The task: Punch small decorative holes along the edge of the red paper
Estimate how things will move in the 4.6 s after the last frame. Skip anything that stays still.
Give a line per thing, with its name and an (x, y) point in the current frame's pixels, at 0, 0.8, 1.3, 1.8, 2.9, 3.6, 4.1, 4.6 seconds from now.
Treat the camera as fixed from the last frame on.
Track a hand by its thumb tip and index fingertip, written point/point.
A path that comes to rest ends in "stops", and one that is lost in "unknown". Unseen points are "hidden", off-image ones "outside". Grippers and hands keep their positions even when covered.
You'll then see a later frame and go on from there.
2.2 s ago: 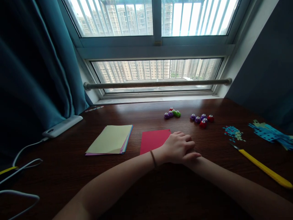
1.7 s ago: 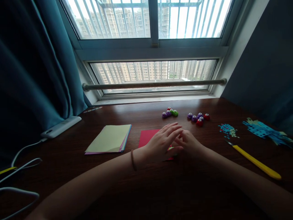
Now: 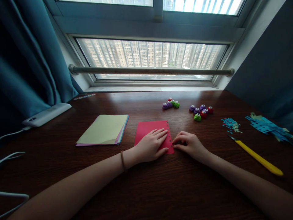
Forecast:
right hand: (174, 146)/(173, 146) (176, 145)/(176, 146) (177, 145)/(177, 146) (179, 139)/(179, 140) (255, 101)/(248, 104) (245, 102)/(235, 105) (184, 129)/(181, 124) (187, 125)/(187, 120)

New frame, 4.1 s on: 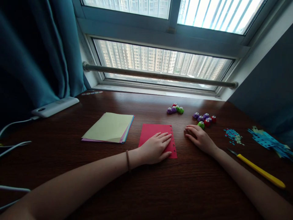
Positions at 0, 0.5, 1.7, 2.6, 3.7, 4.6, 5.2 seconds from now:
red paper sheet: (157, 139) (157, 139) (164, 156) (164, 159) (165, 158) (165, 154) (165, 154)
green craft punch: (180, 111) (180, 111) (180, 111) (181, 110) (182, 129) (180, 131) (179, 133)
left hand: (171, 154)/(174, 139) (171, 155)/(173, 139) (179, 174)/(178, 153) (177, 182)/(185, 163) (168, 148)/(159, 137) (164, 136)/(160, 133) (164, 137)/(160, 134)
right hand: (188, 135)/(186, 129) (191, 131)/(191, 126) (190, 132)/(191, 127) (179, 113)/(183, 105) (181, 131)/(182, 125) (180, 135)/(180, 129) (179, 137)/(178, 131)

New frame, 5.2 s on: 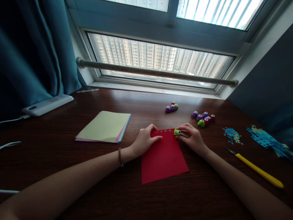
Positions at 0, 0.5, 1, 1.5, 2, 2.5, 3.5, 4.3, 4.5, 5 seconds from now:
red paper sheet: (163, 154) (162, 156) (162, 157) (163, 157) (163, 158) (163, 157) (163, 157) (160, 159) (159, 160) (159, 162)
green craft punch: (177, 133) (175, 135) (175, 135) (175, 135) (175, 135) (175, 136) hidden (192, 122) (194, 120) (194, 120)
left hand: (162, 136)/(157, 133) (163, 139)/(159, 136) (163, 140)/(158, 136) (163, 143)/(159, 136) (163, 143)/(158, 131) (174, 150)/(177, 131) (172, 140)/(183, 133) (166, 154)/(173, 141) (165, 155)/(172, 142) (165, 157)/(175, 144)
right hand: (177, 136)/(177, 130) (177, 138)/(176, 131) (176, 138)/(176, 130) (176, 138)/(175, 130) (175, 138)/(175, 130) (172, 143)/(173, 131) (175, 140)/(174, 136) (193, 125)/(193, 120) (195, 122)/(195, 118) (175, 137)/(175, 136)

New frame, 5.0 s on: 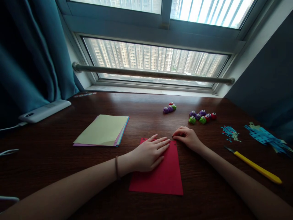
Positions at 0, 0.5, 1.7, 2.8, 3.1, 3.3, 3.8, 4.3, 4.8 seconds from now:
red paper sheet: (157, 164) (157, 163) (157, 163) (157, 157) stops
purple craft punch: (166, 110) (166, 110) (166, 110) (167, 111) (177, 129) (179, 132) (177, 135) (176, 138) (174, 141)
right hand: (174, 137)/(173, 137) (177, 132)/(178, 133) (230, 109)/(228, 113) (167, 113)/(165, 108) (176, 130)/(177, 125) (179, 135)/(178, 130) (176, 138)/(176, 133) (175, 141)/(175, 135) (175, 145)/(173, 135)

